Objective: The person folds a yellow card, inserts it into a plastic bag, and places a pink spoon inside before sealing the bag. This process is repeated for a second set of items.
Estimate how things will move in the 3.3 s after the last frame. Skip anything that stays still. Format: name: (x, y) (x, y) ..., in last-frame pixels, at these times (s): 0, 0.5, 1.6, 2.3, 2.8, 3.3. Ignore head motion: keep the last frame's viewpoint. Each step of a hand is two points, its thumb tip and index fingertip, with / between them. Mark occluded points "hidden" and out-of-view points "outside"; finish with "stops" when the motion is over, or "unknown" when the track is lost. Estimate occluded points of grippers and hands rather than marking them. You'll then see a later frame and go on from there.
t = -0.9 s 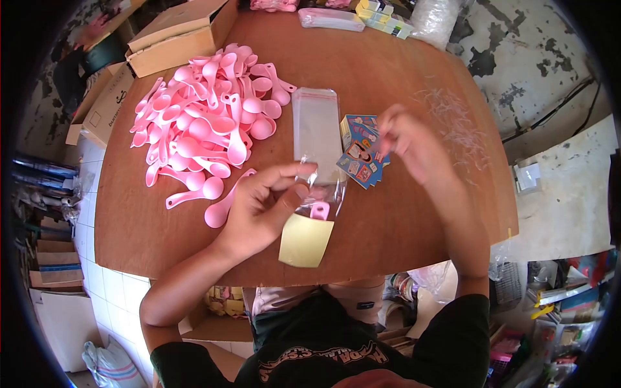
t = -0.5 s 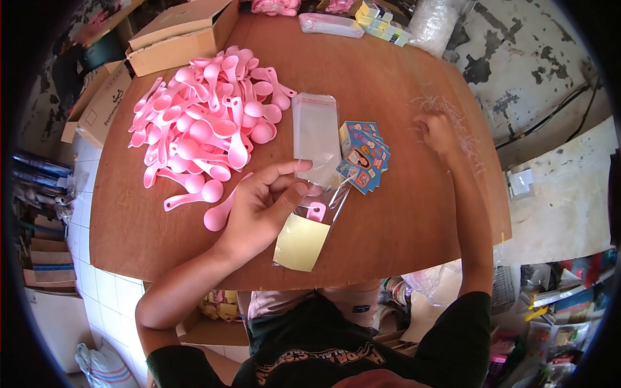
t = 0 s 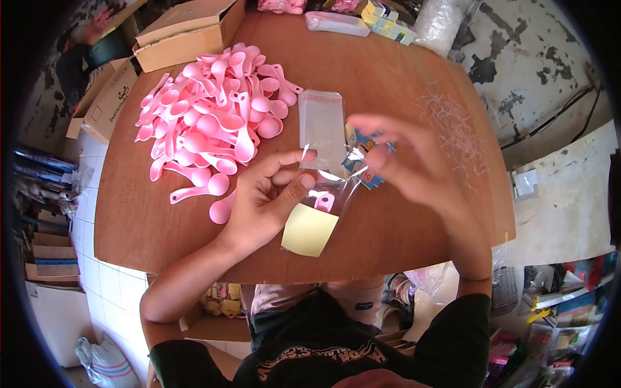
clear plastic bag with yellow card and pink spoon: (316, 210) (293, 147) (329, 206) (325, 212) stops
left hand: (308, 180)/(312, 155) (315, 196)/(282, 122) (315, 181)/(319, 175) (301, 184)/(319, 178) (297, 183)/(315, 179) (310, 184)/(314, 177)
right hand: (363, 155)/(360, 133) (324, 141)/(324, 131) (354, 181)/(348, 175) (358, 187)/(346, 190) (361, 189)/(348, 188) (347, 202)/(347, 185)

